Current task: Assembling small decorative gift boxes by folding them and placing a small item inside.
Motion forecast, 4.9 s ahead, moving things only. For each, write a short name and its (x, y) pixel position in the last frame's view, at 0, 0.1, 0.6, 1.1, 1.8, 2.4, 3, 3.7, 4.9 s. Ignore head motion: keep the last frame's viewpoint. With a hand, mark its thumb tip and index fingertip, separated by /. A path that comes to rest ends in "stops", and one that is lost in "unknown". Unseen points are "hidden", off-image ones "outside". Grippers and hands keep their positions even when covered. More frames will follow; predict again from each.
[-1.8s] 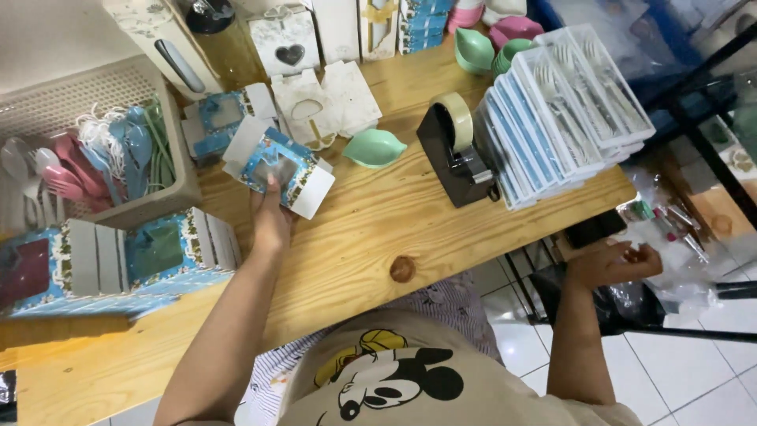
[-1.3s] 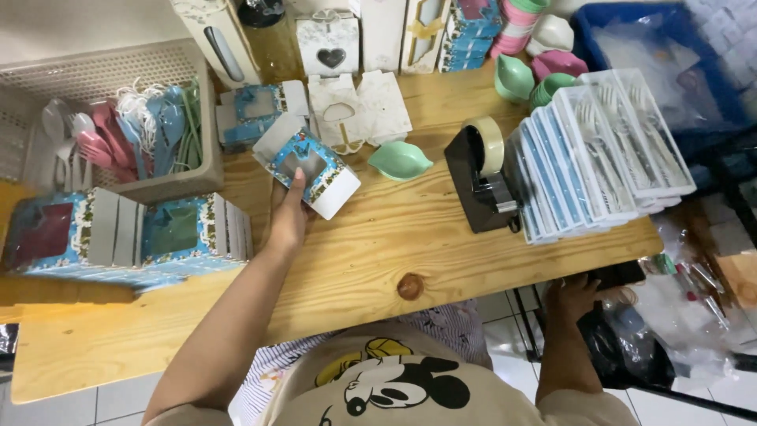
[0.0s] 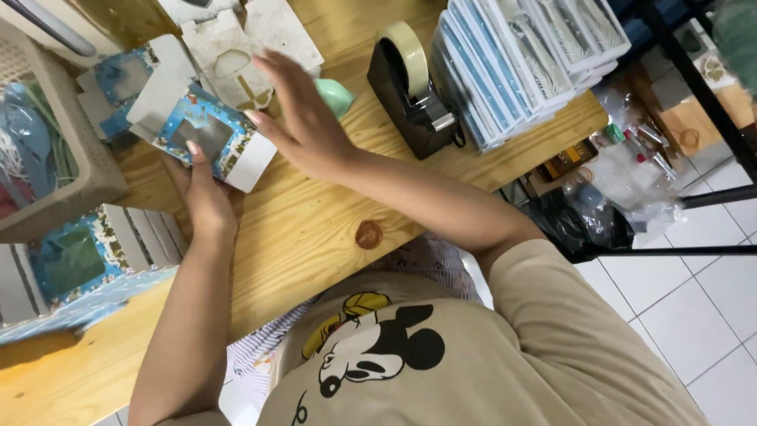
blue floral window gift box: (203, 130) (207, 132) (213, 135) (234, 132) (218, 132) (226, 128) (237, 153) (233, 168) (240, 175)
left hand: (192, 142)/(164, 127) (190, 142)/(162, 127) (201, 139)/(197, 125) (203, 150)/(209, 142) (183, 147)/(189, 133) (215, 169)/(130, 123) (218, 166)/(160, 118) (218, 168)/(171, 135) (226, 167)/(157, 140)
right hand: (251, 113)/(255, 60) (244, 106)/(245, 62) (245, 118)/(247, 103) (259, 117)/(262, 114) (247, 115)/(222, 117) (249, 134)/(264, 113) (263, 136)/(230, 70) (257, 150)/(219, 107) (254, 138)/(234, 85)

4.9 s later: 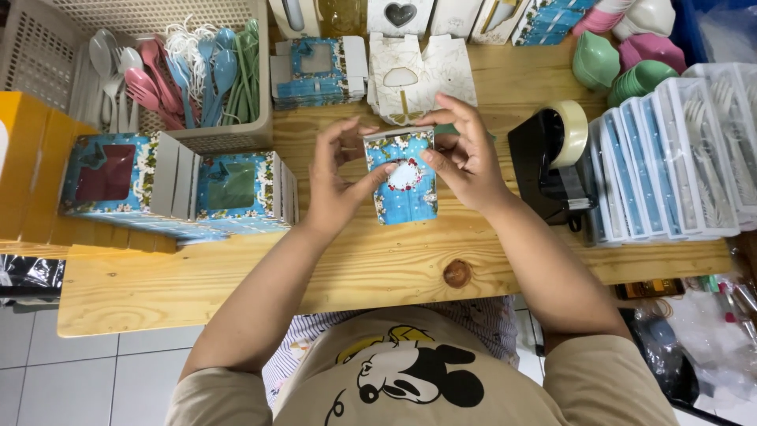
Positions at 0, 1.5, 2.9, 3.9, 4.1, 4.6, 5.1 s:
blue floral window gift box: (401, 174) (398, 152) (399, 155) (397, 154) stops
left hand: (392, 163)/(357, 120) (426, 193)/(379, 124) (416, 184)/(418, 155) (424, 177)/(422, 161) (423, 175)/(420, 160) (416, 174)/(412, 153) (414, 174)/(410, 151)
right hand: (425, 149)/(437, 101) (427, 149)/(440, 157) (429, 149)/(428, 138) (421, 147)/(426, 141) (420, 146)/(424, 143) (424, 158)/(415, 139) (423, 154)/(414, 134)

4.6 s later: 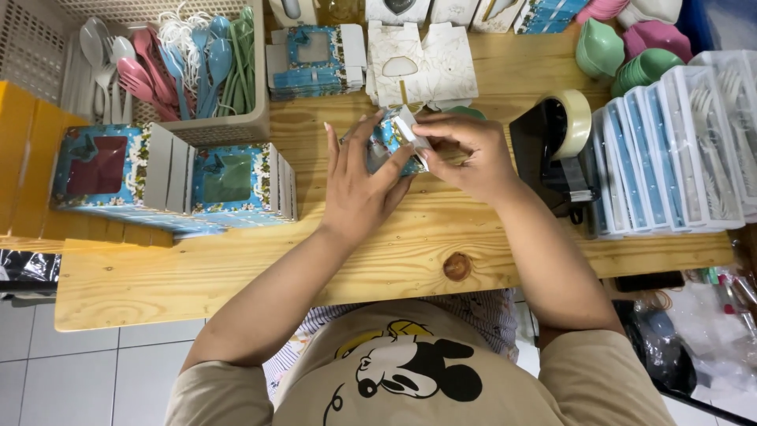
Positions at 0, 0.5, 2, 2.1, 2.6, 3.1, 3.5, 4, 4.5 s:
blue floral window gift box: (399, 142) (394, 141) (384, 144) (386, 143) (401, 155) (396, 154) (395, 146) (390, 146) (429, 91)
left hand: (416, 166)/(411, 145) (413, 167)/(410, 143) (409, 161)/(377, 117) (410, 162)/(379, 117) (422, 176)/(401, 128) (413, 173)/(393, 126) (410, 165)/(383, 116) (412, 165)/(383, 123) (395, 162)/(375, 112)
right hand: (423, 151)/(414, 130) (422, 146)/(414, 125) (407, 155)/(402, 124) (408, 153)/(402, 122) (410, 150)/(408, 113) (406, 151)/(400, 114) (404, 161)/(405, 111) (406, 162)/(400, 120) (424, 140)/(433, 112)

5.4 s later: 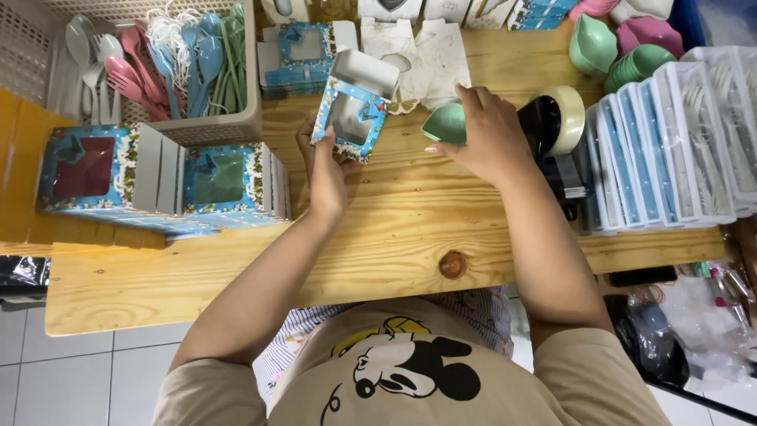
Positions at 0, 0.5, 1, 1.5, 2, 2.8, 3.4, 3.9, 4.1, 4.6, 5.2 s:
blue floral window gift box: (354, 112) (344, 103) (345, 101) (347, 101) (353, 104) (371, 106) (379, 116) (388, 126) (387, 124) (396, 130) (407, 133)
green leaf-shaped dish: (450, 123) (450, 122) (449, 122) (462, 98) (478, 89) (481, 78) (468, 91) (454, 110) (445, 111) (444, 116) (434, 125)
left hand: (327, 125)/(313, 113) (333, 123)/(315, 120) (353, 126)/(322, 117) (356, 136)/(320, 120) (357, 136)/(326, 118) (366, 140)/(342, 121) (360, 143)/(320, 110) (379, 141)/(349, 107) (377, 139)/(350, 108) (384, 146)/(358, 113) (394, 152)/(366, 116)
right hand: (434, 151)/(458, 88) (441, 151)/(453, 88) (443, 156)/(451, 91) (436, 126)/(466, 74) (484, 89)/(490, 71) (466, 94)/(496, 59) (483, 85)/(501, 65) (474, 89)/(475, 76) (475, 88)/(465, 69) (469, 87)/(475, 85) (456, 93)/(461, 89)

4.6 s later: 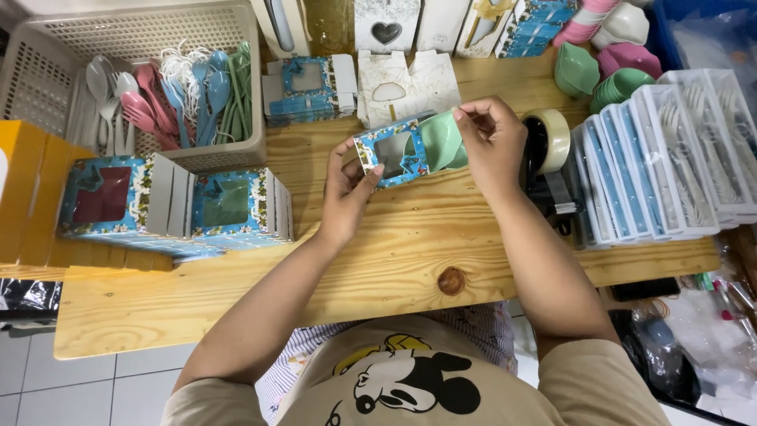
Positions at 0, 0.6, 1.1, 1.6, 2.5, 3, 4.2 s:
green leaf-shaped dish: (435, 140) (426, 148) (430, 138) (405, 151) (403, 154) (401, 154) (382, 158)
left hand: (380, 168)/(356, 139) (390, 173)/(363, 141) (390, 173)/(363, 141) (390, 173)/(363, 140) (390, 175)/(363, 136) (396, 180)/(368, 142) (372, 164)/(367, 141)
right hand: (458, 112)/(463, 110) (447, 118)/(451, 114) (461, 114)/(460, 108) (431, 132)/(428, 119) (430, 138)/(423, 122) (417, 144)/(429, 121) (419, 138)/(422, 127)

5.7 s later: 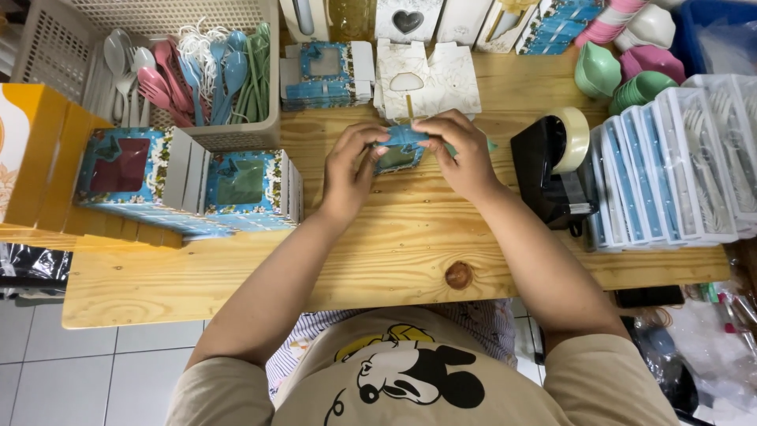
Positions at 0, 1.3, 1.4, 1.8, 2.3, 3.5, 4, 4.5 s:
left hand: (387, 148)/(385, 135) (386, 151)/(392, 140) (388, 151)/(383, 130) (420, 187)/(379, 122) (419, 182)/(392, 137) (407, 169)/(373, 120) (386, 146)/(394, 132) (386, 141)/(395, 136)
right hand: (425, 134)/(418, 126) (414, 154)/(411, 150) (411, 154)/(410, 149) (418, 151)/(422, 149) (415, 151)/(421, 143) (402, 162)/(393, 130) (411, 154)/(397, 132) (413, 150)/(397, 136)

